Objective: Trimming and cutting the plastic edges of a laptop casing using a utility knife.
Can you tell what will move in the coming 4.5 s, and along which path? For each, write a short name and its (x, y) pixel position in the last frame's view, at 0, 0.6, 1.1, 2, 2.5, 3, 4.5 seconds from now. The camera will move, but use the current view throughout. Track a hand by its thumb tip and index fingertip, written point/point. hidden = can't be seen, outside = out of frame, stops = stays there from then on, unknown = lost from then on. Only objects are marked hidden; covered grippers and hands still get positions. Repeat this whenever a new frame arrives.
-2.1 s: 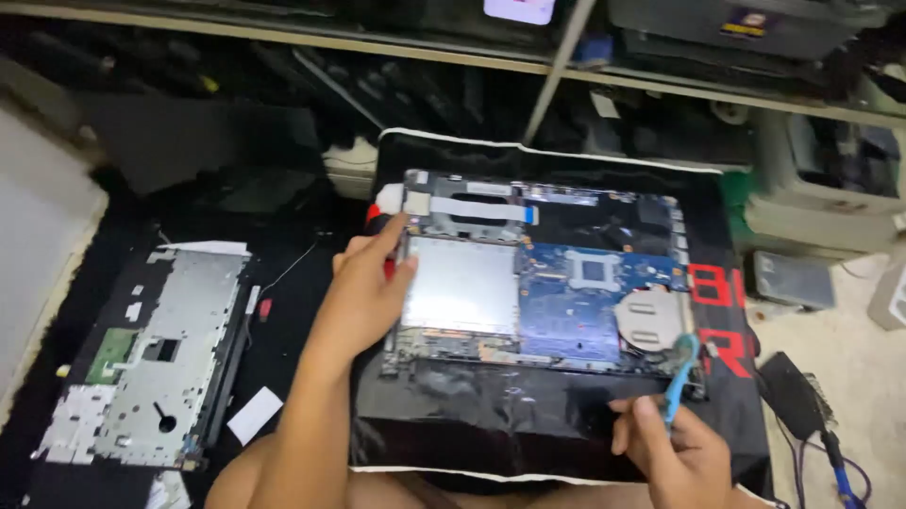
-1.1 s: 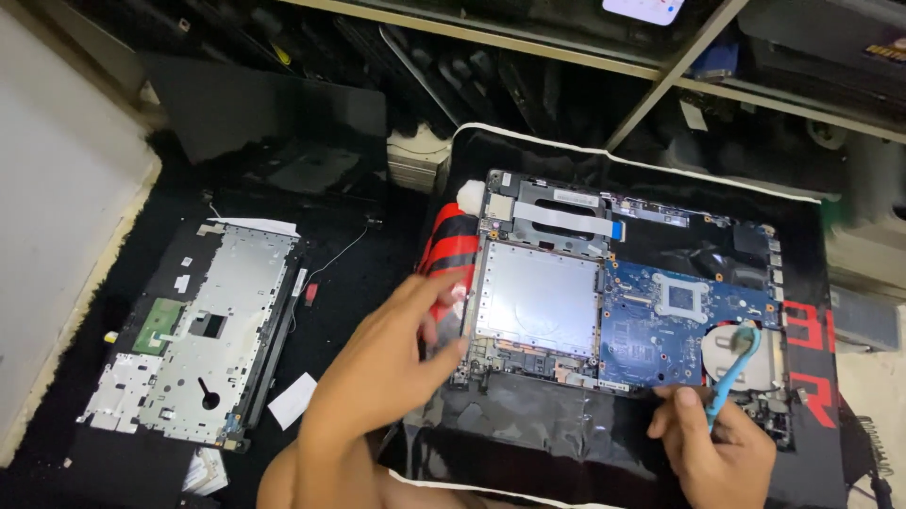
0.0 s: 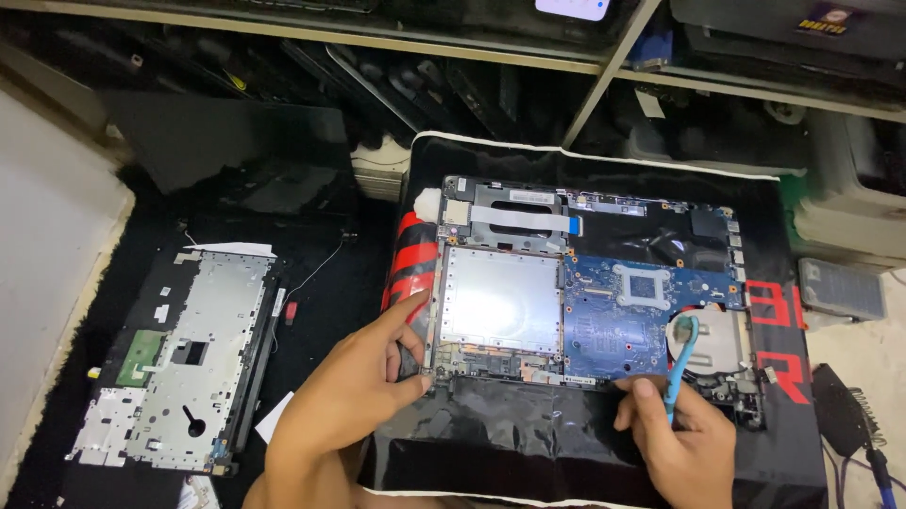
blue toothbrush: (678, 368) (672, 373) (677, 371) (674, 374) (675, 375) (673, 373) (714, 453)
left hand: (419, 389)/(428, 299) (423, 393)/(428, 303) (417, 389)/(434, 305) (422, 396)/(431, 304) (424, 394)/(434, 306) (426, 394)/(433, 308) (650, 437)/(655, 421)
right hand: (641, 387)/(623, 385) (637, 390)/(619, 386) (641, 389)/(622, 385) (638, 392)/(621, 386) (640, 391)/(622, 387) (637, 391)/(620, 387) (659, 447)/(636, 412)

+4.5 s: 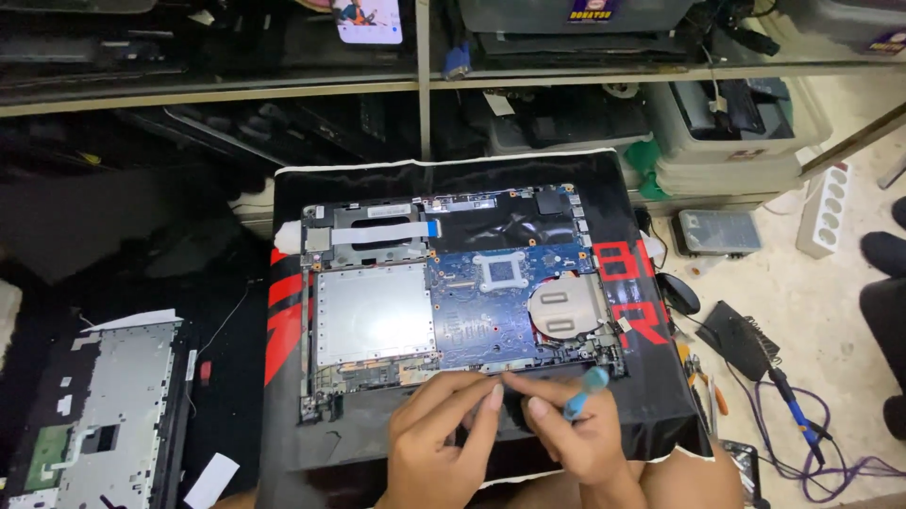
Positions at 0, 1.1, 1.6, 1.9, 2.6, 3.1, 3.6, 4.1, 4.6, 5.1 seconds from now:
blue toothbrush: (580, 399) (527, 437) (541, 431) (543, 431) hidden hidden hidden hidden (554, 432) (551, 429)
left hand: (496, 401)/(498, 385) (458, 406)/(460, 404) (455, 411)/(457, 418) (452, 412)/(452, 420) (456, 417)/(453, 430) (456, 417)/(455, 429) (455, 424)/(455, 425) (456, 421)/(458, 423) (462, 421)/(460, 423) (463, 418)/(462, 422)
right hand: (535, 407)/(512, 381) (515, 442)/(499, 392) (519, 421)/(506, 390) (518, 423)/(505, 392) (518, 424)/(508, 397) (522, 429)/(508, 395) (516, 425)/(505, 401) (523, 427)/(509, 405) (531, 431)/(512, 406) (539, 426)/(510, 408)

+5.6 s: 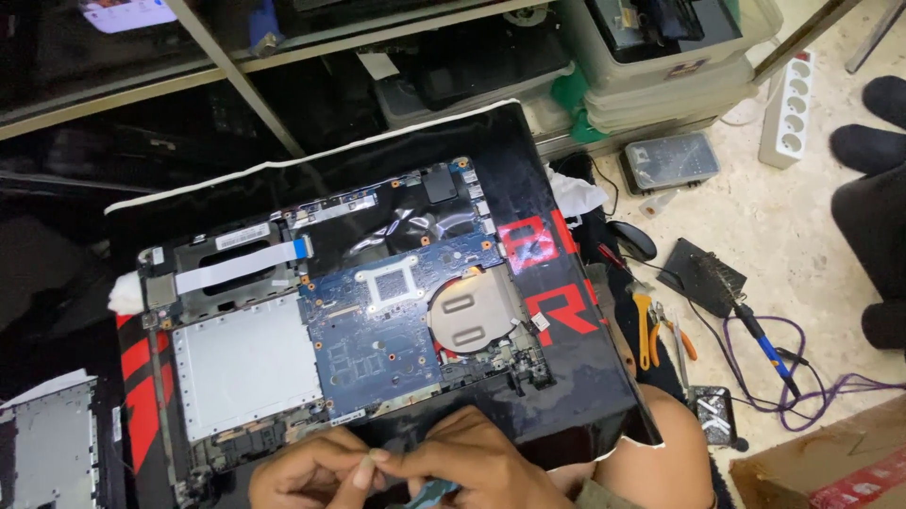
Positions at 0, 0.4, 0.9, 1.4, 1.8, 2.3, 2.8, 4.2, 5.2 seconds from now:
blue toothbrush: (429, 493) (479, 433) (482, 428) (423, 499) (440, 483) (450, 453) (407, 484) (423, 508) (491, 415)
left hand: (371, 468)/(367, 471) (381, 458)/(386, 454) (369, 467)/(376, 456) (367, 466)/(363, 459) (369, 465)/(367, 458) (367, 453)/(381, 442) (375, 451)/(375, 449) (384, 463)/(376, 462) (385, 453)/(390, 434)
right hand: (402, 501)/(385, 471) (440, 464)/(409, 447) (435, 453)/(413, 430) (401, 481)/(369, 455) (405, 473)/(384, 452) (409, 462)/(392, 437) (416, 493)/(376, 453) (401, 489)/(382, 461) (446, 440)/(419, 417)

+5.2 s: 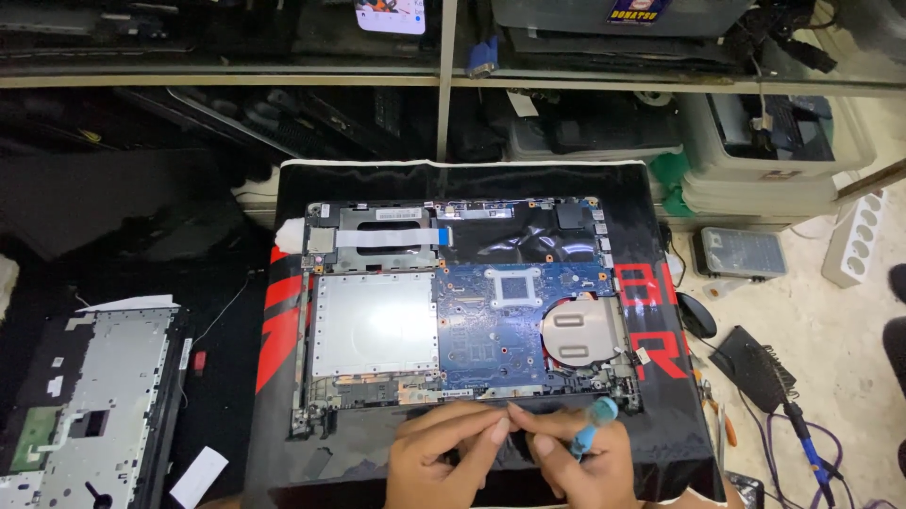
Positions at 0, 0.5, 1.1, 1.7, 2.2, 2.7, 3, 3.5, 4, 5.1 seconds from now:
blue toothbrush: (589, 430) (554, 452) (569, 439) (568, 444) (573, 439) (701, 427) (855, 331) (677, 378) (661, 385) (644, 381)
left hand: (500, 434)/(505, 419) (495, 426)/(498, 419) (496, 429)/(501, 420) (498, 434)/(500, 424) (502, 434)/(503, 424) (495, 438)/(481, 446) (503, 437)/(484, 469) (516, 442)/(517, 430) (515, 436)/(519, 422) (509, 429)/(514, 414)
right hand: (539, 442)/(518, 415) (518, 445)/(506, 416) (531, 446)/(514, 421) (537, 457)/(517, 429) (538, 451)/(520, 438) (627, 452)/(641, 429) (807, 349)/(774, 367) (693, 398)/(694, 383) (700, 381)/(689, 370) (675, 366)/(672, 367)

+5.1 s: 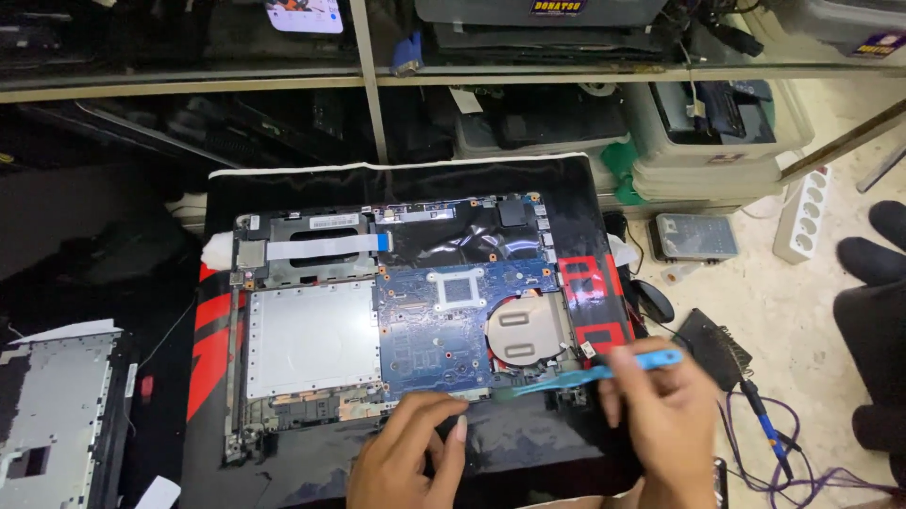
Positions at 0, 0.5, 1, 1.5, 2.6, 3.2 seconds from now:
blue toothbrush: (592, 375) (628, 367) (621, 372) (617, 372) (653, 402) (654, 406)
right hand: (620, 357)/(617, 358) (661, 349)/(656, 354) (648, 357)/(646, 360) (646, 359)/(642, 361) (657, 415)/(666, 412) (666, 425)/(672, 416)

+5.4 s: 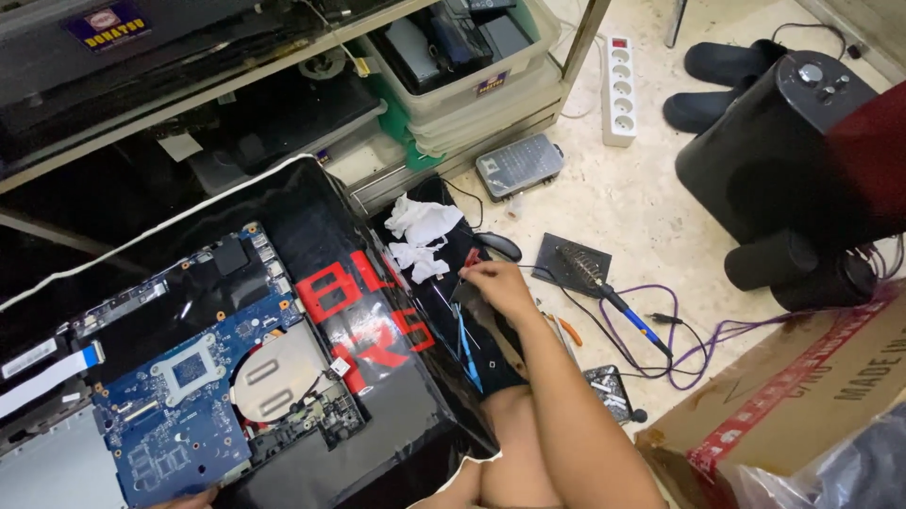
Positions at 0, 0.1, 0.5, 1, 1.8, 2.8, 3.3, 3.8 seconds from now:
red-handled screwdriver: (469, 263) (472, 260) (508, 271) (471, 311) (307, 346) (297, 354) stops
right hand: (467, 274)/(467, 281) (473, 271)/(469, 278) (514, 280)/(498, 273) (465, 336)/(463, 312) (309, 381)/(298, 357) (301, 384)/(300, 379) stops

